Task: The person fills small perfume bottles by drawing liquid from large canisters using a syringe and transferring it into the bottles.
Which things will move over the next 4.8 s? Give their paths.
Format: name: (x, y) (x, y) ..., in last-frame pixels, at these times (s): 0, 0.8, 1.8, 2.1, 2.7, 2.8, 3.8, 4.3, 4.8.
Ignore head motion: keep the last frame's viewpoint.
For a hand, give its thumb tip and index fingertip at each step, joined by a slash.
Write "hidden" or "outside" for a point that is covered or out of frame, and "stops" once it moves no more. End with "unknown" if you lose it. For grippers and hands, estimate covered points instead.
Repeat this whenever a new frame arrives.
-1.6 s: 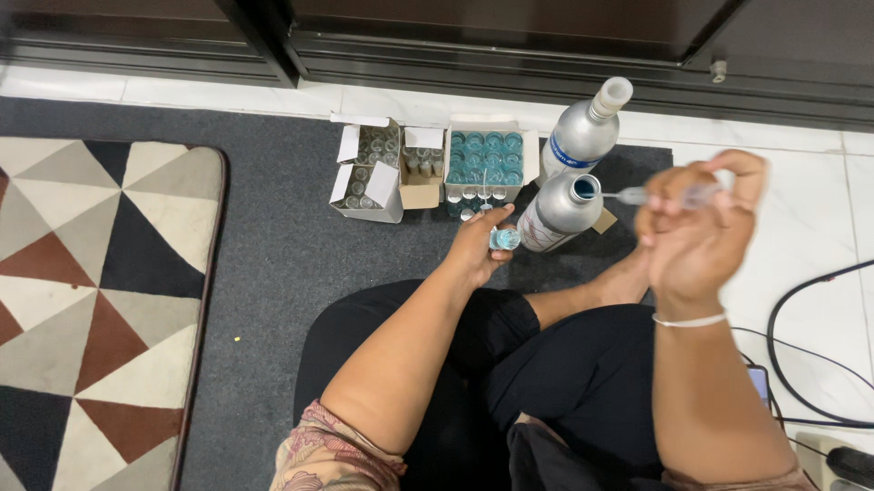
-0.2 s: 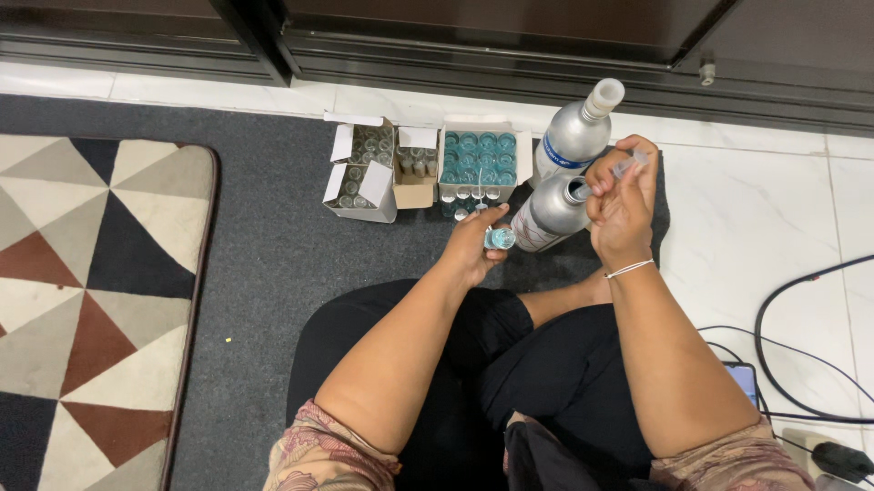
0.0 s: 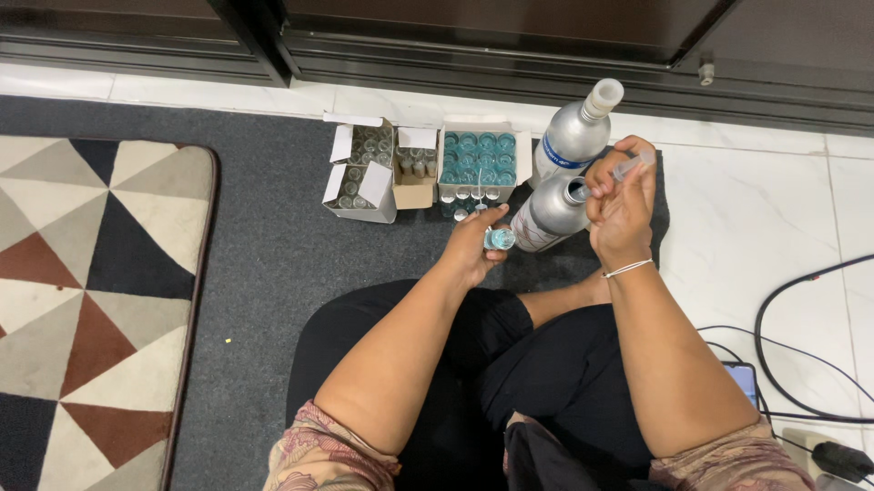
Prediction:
clear plastic syringe: (619, 172) (627, 173) (717, 195) (774, 267) (726, 275) (726, 275) (714, 277) (705, 274) (762, 260)
right hand: (647, 160)/(618, 145) (665, 164)/(619, 143) (829, 200)/(751, 141) (862, 303)/(794, 313) (873, 327)/(785, 220) (870, 325)/(783, 219) (823, 282)/(771, 252) (793, 275)/(774, 253) (845, 306)/(803, 313)

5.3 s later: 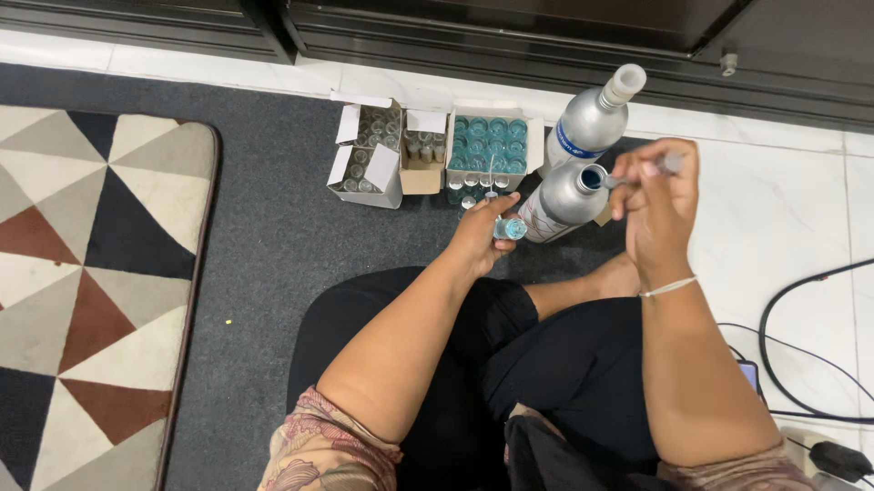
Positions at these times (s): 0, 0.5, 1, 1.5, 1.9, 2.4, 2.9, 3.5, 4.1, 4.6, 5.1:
clear plastic syringe: (639, 170) (591, 176) stops
small glass bottle of blue perfume: (509, 229) (510, 228) (504, 222) (500, 224) (510, 220) (531, 209) (534, 205) (528, 205) stops
silver spray pump with dip tube: (492, 192) (490, 193) (481, 186) (471, 187) (469, 180) (474, 171) (471, 163) (499, 188) (535, 195) stops
silver perfume cap: hidden hidden hidden hidden hidden hidden (426, 197) (470, 218) (497, 223) (492, 219) (489, 218)
left hand: (517, 196)/(511, 204) (518, 196)/(510, 204) (509, 188)/(502, 198) (505, 183)/(499, 197) (496, 159)/(496, 186) (468, 158)/(486, 182) (482, 173)/(475, 147) (514, 197)/(520, 174) (534, 215)/(546, 177) (529, 202)/(548, 171) (525, 204)/(548, 167)
right hand: (646, 160)/(653, 153) (591, 172)/(580, 155) (558, 215)/(603, 150) (494, 239)/(494, 203) (504, 230)/(509, 206) (523, 217)/(530, 197) (523, 214)/(532, 190) (517, 216)/(526, 193) (515, 220)/(525, 203) stops

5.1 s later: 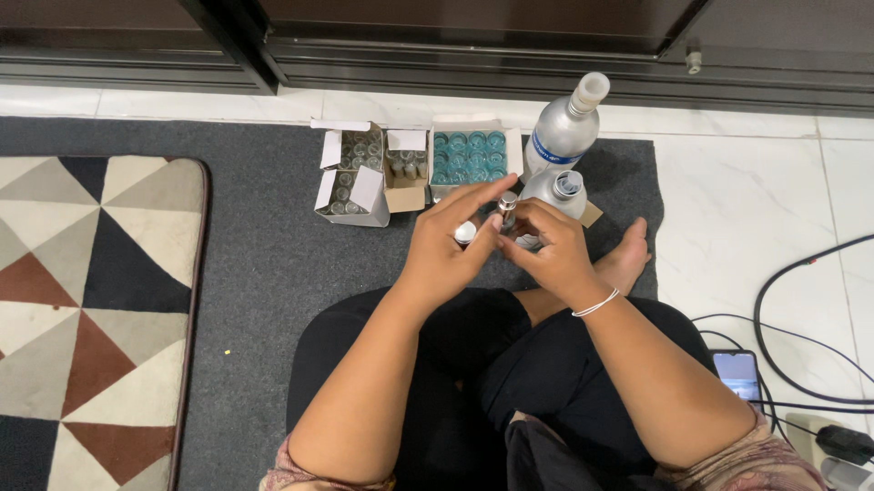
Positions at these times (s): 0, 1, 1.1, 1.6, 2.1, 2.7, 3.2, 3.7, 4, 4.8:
small glass bottle of blue perfume: (507, 221) (503, 228) (503, 231) (503, 234) (483, 236) (488, 247) (473, 248) (467, 241) (464, 238) (461, 226)
silver spray pump with dip tube: (508, 202) (509, 201) (507, 202) (508, 205) (477, 218) hidden hidden hidden hidden hidden
silver perfume cap: (464, 232) (457, 228) (457, 228) (452, 226) (447, 204) (459, 219) (442, 222) (458, 223) stops
left hand: (499, 216)/(515, 178) (495, 214)/(490, 153) (501, 218)/(494, 156) (503, 220)/(489, 152) (452, 197)/(456, 142) (482, 223)/(505, 175) (481, 220)/(503, 174) (473, 199)/(460, 139) (367, 160)/(375, 146) (404, 186)/(401, 178)
right hand: (490, 234)/(501, 219) (494, 234)/(503, 227) (490, 238)/(500, 230) (495, 242)/(501, 232) (489, 246)/(493, 241) (489, 255)/(493, 240) (487, 250)/(497, 233) (476, 240)/(489, 227) (472, 244)/(473, 222) (464, 232)/(470, 223)

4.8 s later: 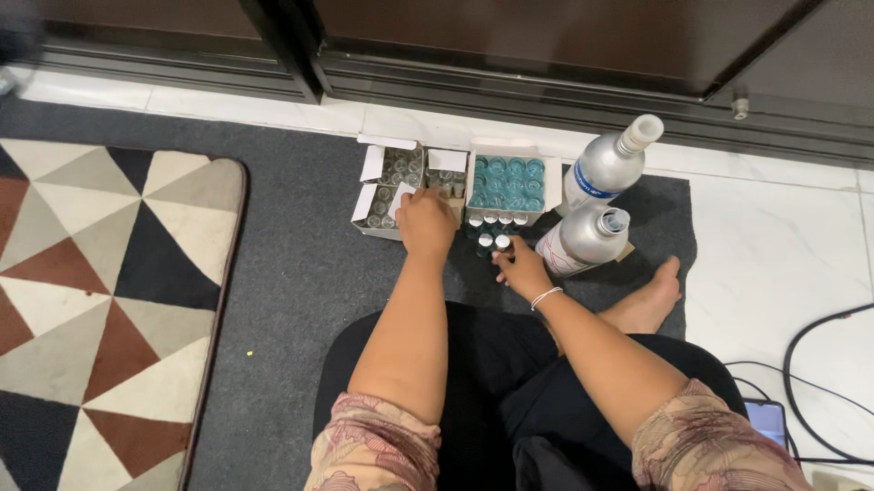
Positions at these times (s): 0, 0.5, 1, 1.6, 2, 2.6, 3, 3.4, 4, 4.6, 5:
small clear glass perfume bottle: hidden hidden hidden hidden hidden (438, 178) (522, 254) (519, 255) (518, 256) (513, 265) (511, 273)
silver perfume cap: hidden hidden hidden hidden hidden (447, 174) (477, 201) (515, 234) stops
left hand: (442, 204)/(439, 196) (447, 186)/(432, 155) (458, 174)/(454, 158) (444, 170)/(443, 146) (459, 192)/(448, 167) (448, 187)/(433, 172) (520, 272)/(528, 254) (529, 241)/(511, 233) (519, 220)/(523, 216) (534, 229)/(527, 207) (516, 221)/(527, 198)
right hand: (495, 254)/(501, 244) (496, 258)/(507, 243) (501, 258)/(510, 239) (495, 268)/(508, 243) (499, 268)/(511, 244) (483, 281)/(491, 303) (525, 226)/(515, 227) (500, 267)/(503, 244) (509, 254)/(496, 239) (509, 259)/(498, 254) (513, 258)/(491, 256)

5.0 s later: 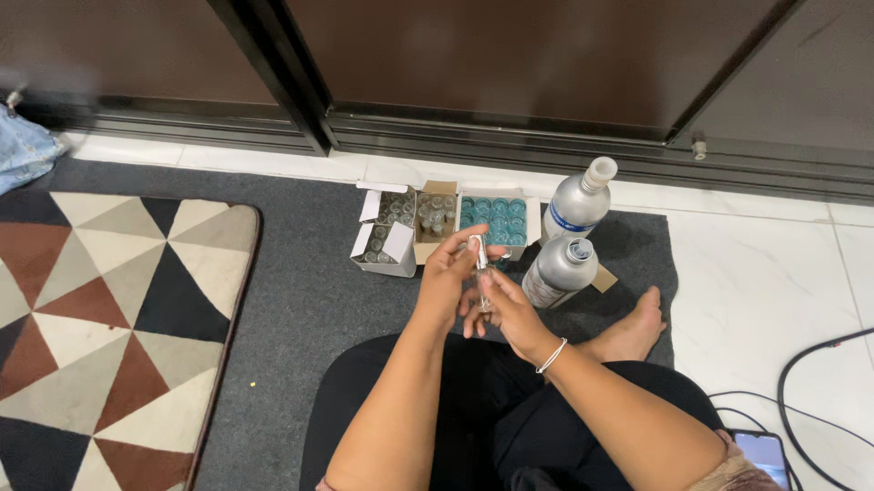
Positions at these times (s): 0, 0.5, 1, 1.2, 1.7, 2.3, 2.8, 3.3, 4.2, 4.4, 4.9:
small clear glass perfume bottle: (483, 292) (476, 302) (493, 286) (493, 286) (495, 277) (496, 271) (499, 274) (519, 254) (465, 278) (470, 282) (476, 283)
silver perfume cap: (478, 251) (447, 230) hidden hidden hidden hidden hidden hidden hidden hidden hidden
silver spray pump with dip tube: hidden (470, 267) (486, 251) (488, 250) (485, 249) (488, 246) (470, 253) (446, 243) (450, 246) (450, 250) (469, 254)
left hand: (476, 240)/(487, 222) (436, 224)/(445, 207) (489, 243)/(503, 235) (492, 245)/(503, 241) (506, 249)/(492, 250) (496, 255)/(494, 246) (490, 253)/(475, 261) (441, 236)/(450, 259) (430, 239)/(462, 260) (433, 245)/(465, 266) (463, 254)/(477, 274)
right hand: (483, 278)/(465, 277) (483, 284)/(452, 288) (497, 271)/(481, 270) (495, 269)/(476, 262) (486, 274)/(482, 257) (487, 269)/(481, 271) (488, 277)/(502, 265) (502, 254)/(520, 242) (572, 222)/(568, 208) (584, 263)/(587, 220) (582, 237)/(574, 226)

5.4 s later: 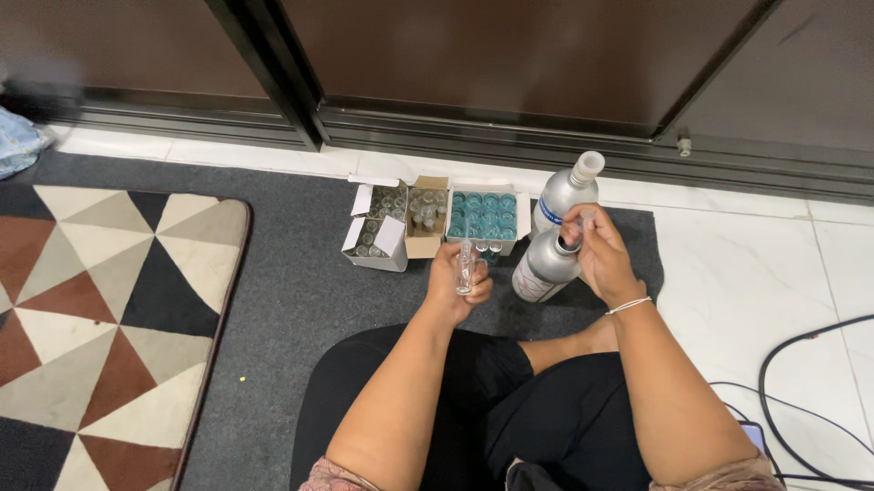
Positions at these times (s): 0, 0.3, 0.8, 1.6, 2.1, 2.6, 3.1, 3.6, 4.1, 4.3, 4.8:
clear plastic syringe: (580, 228) (582, 226) (587, 221) (597, 225) (597, 225) (594, 222) (596, 222) (583, 208) (589, 209) (593, 215) (608, 214)
right hand: (587, 219)/(566, 216) (588, 216)/(575, 216) (601, 211)/(589, 206) (629, 211)/(583, 198) (639, 214)/(558, 217) (628, 208)/(568, 200) (636, 202)/(583, 238) (587, 212)/(569, 204) (602, 203)/(577, 208) (616, 203)/(576, 219) (669, 219)/(597, 226)

